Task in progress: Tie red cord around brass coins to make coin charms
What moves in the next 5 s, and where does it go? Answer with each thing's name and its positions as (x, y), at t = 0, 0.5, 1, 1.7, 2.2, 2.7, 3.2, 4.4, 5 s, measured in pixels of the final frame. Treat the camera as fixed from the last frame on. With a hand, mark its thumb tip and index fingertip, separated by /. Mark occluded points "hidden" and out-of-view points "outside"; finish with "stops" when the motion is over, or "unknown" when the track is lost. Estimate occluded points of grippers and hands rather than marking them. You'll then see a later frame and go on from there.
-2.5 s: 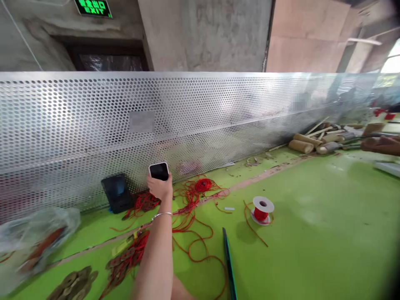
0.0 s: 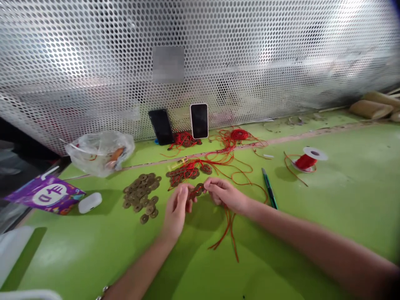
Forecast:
brass coin charm with red cord: (197, 191) (200, 189) (193, 185) (194, 191) (196, 193) (195, 192) (198, 198) (190, 192) (186, 190)
left hand: (188, 187)/(195, 191) (193, 199)/(197, 182) (190, 191)/(183, 181) (199, 197)/(198, 188) (193, 193)/(199, 185) (200, 196)/(198, 186) (200, 193)/(198, 190) (198, 189)/(195, 185) (192, 187)/(188, 181)
right hand: (204, 185)/(207, 191) (208, 178)/(212, 184) (204, 183)/(206, 190) (202, 190)/(202, 196) (203, 189)/(203, 195) (202, 189)/(202, 194) (201, 192)/(201, 196) (203, 194)/(203, 185) (204, 185)/(205, 186)

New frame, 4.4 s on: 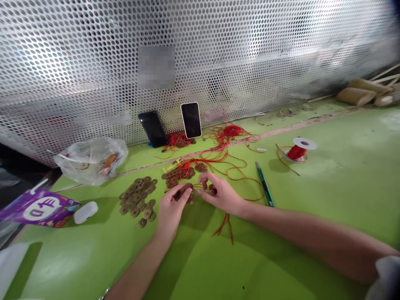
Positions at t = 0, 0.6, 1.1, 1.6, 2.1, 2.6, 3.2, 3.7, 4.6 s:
brass coin charm with red cord: (186, 193) (182, 190) (181, 189) (184, 192) (185, 191) (185, 191) (184, 190) (191, 196) (194, 200)
left hand: (193, 189)/(191, 184) (187, 187)/(184, 181) (185, 186)/(182, 180) (190, 188)/(188, 184) (189, 187)/(187, 184) (190, 188)/(188, 184) (189, 189)/(186, 181) (194, 193)/(192, 185) (199, 198)/(198, 190)
right hand: (199, 193)/(198, 184) (200, 184)/(200, 185) (223, 186)/(220, 184) (202, 190)/(202, 191) (202, 193)/(202, 194) (202, 197)/(195, 203) (205, 197)/(204, 183) (199, 205)/(195, 196) (205, 201)/(201, 198)

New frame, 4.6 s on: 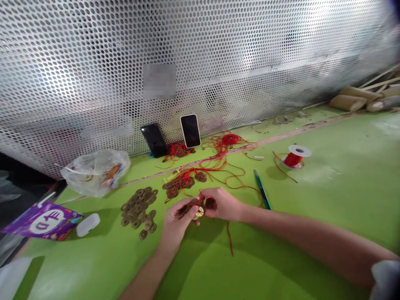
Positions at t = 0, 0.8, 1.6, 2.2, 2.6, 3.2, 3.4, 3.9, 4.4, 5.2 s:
brass coin charm with red cord: (194, 210) (188, 202) (192, 202) (194, 203) (195, 203) (196, 201) (196, 198) (197, 200) (195, 198) (194, 202)
left hand: (199, 207)/(198, 200) (193, 201)/(190, 193) (195, 202)/(190, 196) (196, 204)/(192, 197) (193, 201)/(191, 197) (189, 199)/(190, 193) (191, 200)/(193, 200) (193, 201)/(194, 208) (194, 202)/(195, 209) (191, 203)/(196, 210)
right hand: (206, 211)/(201, 207) (221, 164)/(221, 166) (201, 207)/(189, 193) (203, 202)/(199, 203) (204, 201)/(201, 202) (202, 201)/(203, 201) (202, 199)/(203, 199) (201, 200)/(203, 200) (197, 202)/(202, 200) (196, 207)/(202, 203)

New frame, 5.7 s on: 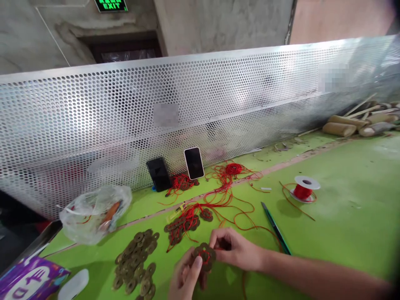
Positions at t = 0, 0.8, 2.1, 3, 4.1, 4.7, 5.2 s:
brass coin charm with red cord: (204, 257) (199, 262) (204, 253) (202, 248) (205, 252) stops
left hand: (201, 254)/(207, 257) (209, 260)/(204, 258) (190, 247)/(198, 240) (206, 254)/(200, 244) (202, 250)/(201, 250) (200, 249)/(198, 249) (204, 251)/(201, 253)
right hand: (206, 264)/(212, 254) (217, 262)/(211, 264) (220, 255)/(219, 260) (216, 244)/(212, 243) (217, 250)/(212, 250) stops

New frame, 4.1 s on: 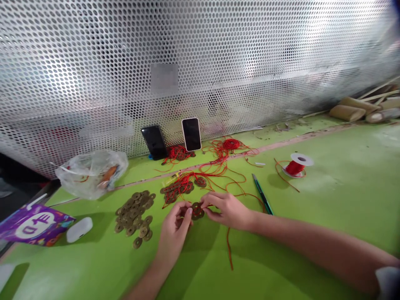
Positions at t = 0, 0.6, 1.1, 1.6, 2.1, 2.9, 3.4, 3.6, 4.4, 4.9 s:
left hand: (193, 208)/(192, 209) (191, 208)/(189, 209) (194, 210)/(192, 211) (197, 211)/(196, 214) (197, 211)/(196, 213) (192, 208)/(193, 208) (194, 209)/(193, 209) (194, 209)/(193, 208) (197, 211)/(197, 211) (193, 209)/(192, 200)
right hand: (207, 210)/(202, 209) (207, 209)/(204, 209) (207, 210)/(203, 210) (206, 212)/(201, 213) (205, 214)/(202, 213) (207, 209)/(206, 210) (207, 211)/(204, 212) (207, 212)/(205, 212) (207, 217)/(203, 218) (207, 208)/(205, 208)

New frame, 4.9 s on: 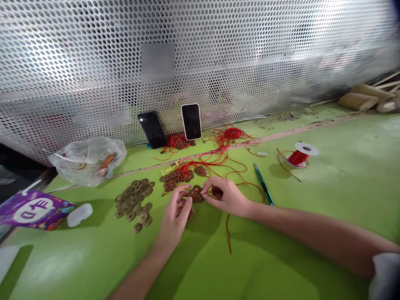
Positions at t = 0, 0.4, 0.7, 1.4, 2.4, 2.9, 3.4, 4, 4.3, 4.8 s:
brass coin charm with red cord: (195, 194) (194, 196) (195, 197) (191, 204) (193, 205) (192, 204) (188, 205) (188, 206) stops
left hand: (193, 197)/(191, 188) (196, 200)/(194, 191) (195, 199)/(195, 192) (198, 203)/(196, 195) (199, 205)/(200, 199) (199, 203)/(200, 198) (196, 201)/(195, 197) (197, 203)/(197, 201) (202, 204)/(203, 202) (199, 202)/(198, 202)
right hand: (206, 197)/(204, 196) (206, 199)/(204, 198) (205, 199)/(203, 198) (205, 203)/(202, 204) (205, 205)/(202, 205) (204, 202)/(200, 202) (201, 199)/(198, 198) (203, 196)/(199, 195) (206, 196)/(203, 197) (210, 189)/(206, 182)

